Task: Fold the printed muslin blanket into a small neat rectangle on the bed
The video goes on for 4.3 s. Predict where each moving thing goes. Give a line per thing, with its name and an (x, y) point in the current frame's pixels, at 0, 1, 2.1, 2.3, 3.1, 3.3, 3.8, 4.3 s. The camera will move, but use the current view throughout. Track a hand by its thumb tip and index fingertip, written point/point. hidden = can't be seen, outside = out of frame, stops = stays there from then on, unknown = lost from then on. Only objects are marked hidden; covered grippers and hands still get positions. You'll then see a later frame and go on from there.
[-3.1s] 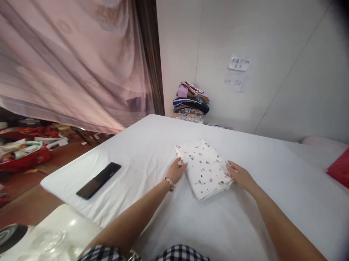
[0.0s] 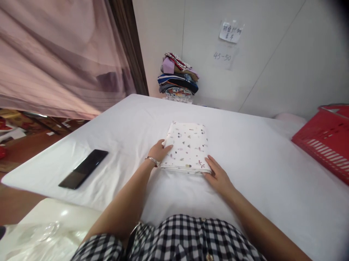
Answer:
white printed muslin blanket: (187, 146) (187, 147) (188, 149) (188, 149) (180, 155) (185, 154) (195, 147) (191, 148)
left hand: (171, 146)/(164, 140) (181, 170)/(184, 158) (170, 157)/(163, 146) (169, 156)/(161, 147) (151, 149)/(149, 144) (158, 141)/(157, 135) (161, 135)/(162, 137) (172, 170)/(174, 166)
right hand: (206, 174)/(206, 158) (209, 174)/(206, 161) (196, 133)/(202, 127) (198, 130)/(205, 124) (200, 137)/(203, 137) (210, 138)/(212, 135) (218, 146)/(220, 144) (213, 147)/(215, 138)

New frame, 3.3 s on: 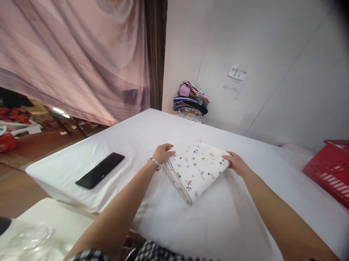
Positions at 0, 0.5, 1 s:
white printed muslin blanket: (197, 169) (207, 164) (205, 163)
left hand: (174, 152)/(173, 147) (177, 147)/(177, 149) (186, 183)/(187, 179)
right hand: (222, 156)/(224, 153) (230, 165)/(230, 164) (225, 166)/(227, 157)

